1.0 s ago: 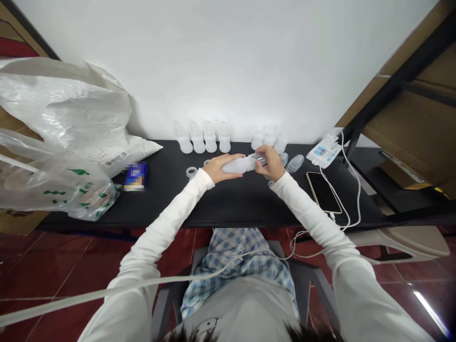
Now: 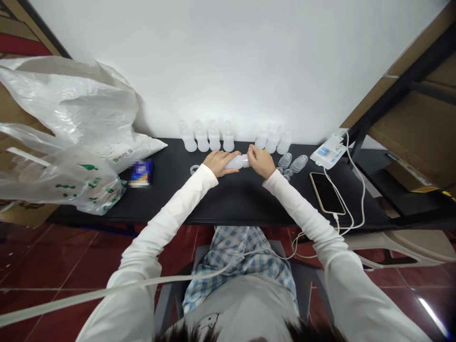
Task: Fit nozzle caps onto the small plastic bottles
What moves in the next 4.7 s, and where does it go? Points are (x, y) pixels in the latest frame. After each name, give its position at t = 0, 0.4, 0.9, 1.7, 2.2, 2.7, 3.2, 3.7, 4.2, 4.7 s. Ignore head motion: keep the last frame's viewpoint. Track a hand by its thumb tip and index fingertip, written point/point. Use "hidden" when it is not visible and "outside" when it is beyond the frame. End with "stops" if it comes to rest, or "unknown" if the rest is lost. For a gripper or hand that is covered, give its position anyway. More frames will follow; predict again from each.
small translucent plastic bottle: (236, 162) (185, 150) (188, 151) stops
clear dome cap: (249, 161) (180, 139) (185, 138) stops
translucent screw ring: (212, 163) (212, 163) (212, 163) (247, 155) (246, 158) stops
clear silicone nozzle: hidden hidden hidden (252, 154) (248, 156) stops
left hand: (238, 170)/(238, 154) (192, 151)/(177, 143) (196, 159)/(186, 149) (243, 150)/(243, 151) (247, 153)/(245, 153) (246, 157)/(243, 157) (246, 162)/(242, 158) (245, 160)/(242, 156) (246, 162)/(241, 158) (247, 156)/(243, 157)
right hand: (248, 149)/(246, 154) (266, 172)/(267, 174) (270, 173)/(268, 171) (254, 151)/(255, 152) (246, 155)/(248, 154) (243, 157)/(247, 157) (244, 160)/(246, 158) (245, 157)/(246, 155) (243, 160)/(244, 156) (247, 156)/(245, 155)

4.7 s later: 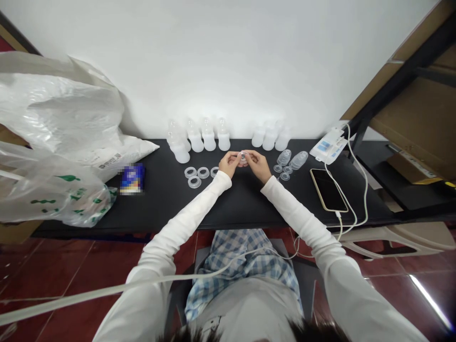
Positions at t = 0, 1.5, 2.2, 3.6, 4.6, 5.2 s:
translucent screw ring: (243, 158) (245, 159) (280, 149) (256, 159) (255, 164) (260, 169)
clear silicone nozzle: (244, 158) (247, 156) (283, 149) (263, 156) (264, 161) (258, 161)
small translucent plastic bottle: (258, 137) (258, 137) hidden (238, 167) (237, 170) (244, 172)
right hand: (244, 155)/(242, 153) (250, 153)/(247, 150) (278, 152)/(280, 144) (262, 161)/(258, 154) (258, 168)/(257, 158) (259, 160)/(254, 163)

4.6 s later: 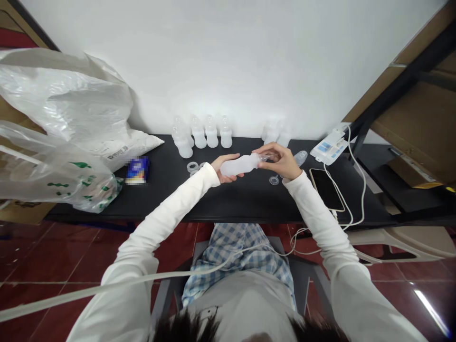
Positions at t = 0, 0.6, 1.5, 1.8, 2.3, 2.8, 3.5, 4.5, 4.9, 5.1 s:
translucent screw ring: (255, 161) (260, 167) (243, 159) (249, 162) (254, 161) (250, 158) (200, 136) (203, 142) stops
clear silicone nozzle: (264, 158) (258, 158) (251, 158) (256, 161) hidden hidden hidden hidden hidden hidden
small translucent plastic bottle: (237, 166) (244, 168) (229, 163) (233, 165) (238, 166) (237, 160) (202, 143) (205, 151) stops
clear dome cap: hidden (299, 158) (304, 154) (268, 159) (259, 160) (256, 158) (199, 129) (202, 136) stops
translucent screw ring: (217, 168) (217, 168) (217, 168) (217, 168) (217, 168) (217, 168) (217, 168) (242, 154) (247, 157) (244, 158)
clear silicone nozzle: hidden hidden hidden hidden hidden hidden (274, 178) (250, 151) (250, 155) (245, 157)
left hand: (241, 155)/(246, 168) (250, 169)/(249, 163) (229, 169)/(231, 155) (236, 172)/(237, 156) (244, 165)/(243, 161) (237, 166)/(238, 150) (210, 148)/(198, 144) (240, 149)/(239, 152) (248, 154)/(243, 156) (246, 153)/(242, 156)
right hand: (257, 164)/(257, 155) (259, 157)/(254, 161) (298, 154)/(303, 150) (269, 156)/(268, 151) (261, 151)/(251, 155) (253, 147)/(251, 154) (273, 183)/(270, 179) (253, 150)/(255, 148) (246, 156)/(255, 153) (245, 156)/(248, 155)

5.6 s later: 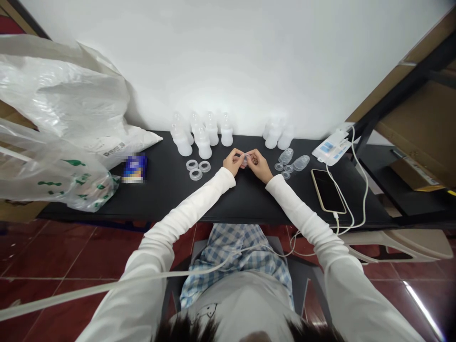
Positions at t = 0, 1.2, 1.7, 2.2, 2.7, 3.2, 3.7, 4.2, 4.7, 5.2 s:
translucent screw ring: (244, 160) (246, 158) (245, 159) (245, 161) (246, 160) (247, 159) (255, 153) (292, 141) (263, 151) (261, 157)
clear silicone nozzle: (245, 160) (247, 158) (246, 159) (246, 161) (246, 160) (248, 159) (259, 148) (296, 142) (270, 149) (267, 155)
small translucent plastic bottle: (272, 138) (272, 138) (272, 138) (272, 138) (272, 138) (272, 138) (272, 138) (273, 135) (249, 156) (248, 162)
left hand: (248, 155)/(243, 156) (249, 161)/(243, 156) (249, 156)/(244, 156) (248, 157)/(241, 159) (250, 160)/(241, 159) (250, 160)/(242, 158) (257, 156)/(250, 150) (276, 145)/(269, 138) (249, 162)/(249, 152) (250, 160)/(250, 158)
right hand: (245, 158)/(247, 158) (244, 160)/(248, 157) (246, 157)/(249, 156) (246, 157)/(248, 159) (246, 159)/(249, 159) (244, 162)/(249, 157) (260, 149)/(256, 148) (290, 136)/(293, 137) (267, 151)/(267, 147) (262, 151)/(263, 157)

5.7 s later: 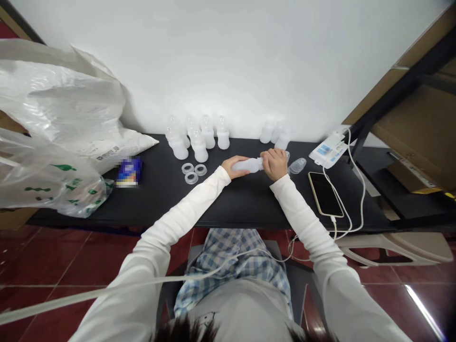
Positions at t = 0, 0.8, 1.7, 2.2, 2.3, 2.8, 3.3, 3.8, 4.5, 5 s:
translucent screw ring: (261, 163) (253, 152) (258, 161) (262, 155) (260, 153) (216, 136) (210, 139) stops
small translucent plastic bottle: (247, 166) (241, 157) (246, 164) (249, 160) (249, 158) (218, 145) (212, 150) stops
clear dome cap: (286, 155) (284, 151) (263, 160) (268, 153) (266, 153) (215, 129) (209, 132) stops
translucent screw ring: (200, 169) (200, 169) (200, 169) (200, 169) (200, 169) (200, 169) (200, 169) (237, 171) (244, 159) (244, 158)
clear silicone nozzle: hidden hidden hidden hidden hidden (274, 170) (274, 170) (260, 160) (248, 156) (246, 156)
left hand: (249, 169)/(248, 160) (244, 164)/(241, 150) (251, 170)/(248, 154) (254, 166)/(250, 152) (252, 166)/(249, 150) (225, 152)/(213, 142) (217, 162)/(206, 148) (239, 174)/(242, 167) (243, 155)/(242, 157) (244, 154)/(241, 157)
right hand: (262, 155)/(257, 158) (282, 147)/(286, 148) (265, 148)/(261, 155) (267, 142)/(263, 148) (266, 141)/(263, 149) (276, 166)/(273, 165) (273, 171)/(272, 169) (261, 159)/(262, 157) (246, 154)/(250, 156) (247, 156)/(250, 156)

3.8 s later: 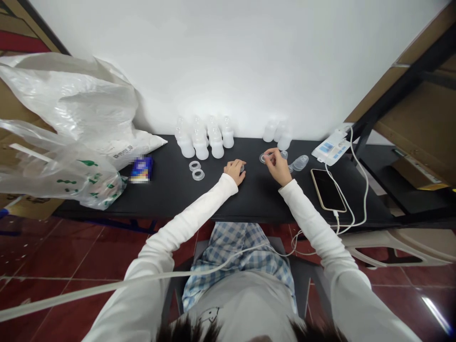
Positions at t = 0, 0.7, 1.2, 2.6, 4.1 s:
translucent screw ring: (242, 168) (248, 156) stops
clear silicone nozzle: (264, 158) (252, 154) (251, 154) (250, 158) (248, 160)
left hand: (244, 172)/(247, 165) (248, 153)/(246, 155) stops
right hand: (265, 156)/(265, 155) (250, 152)/(254, 154) (251, 153)/(254, 154) (249, 155)/(249, 156) (248, 155)/(246, 155)

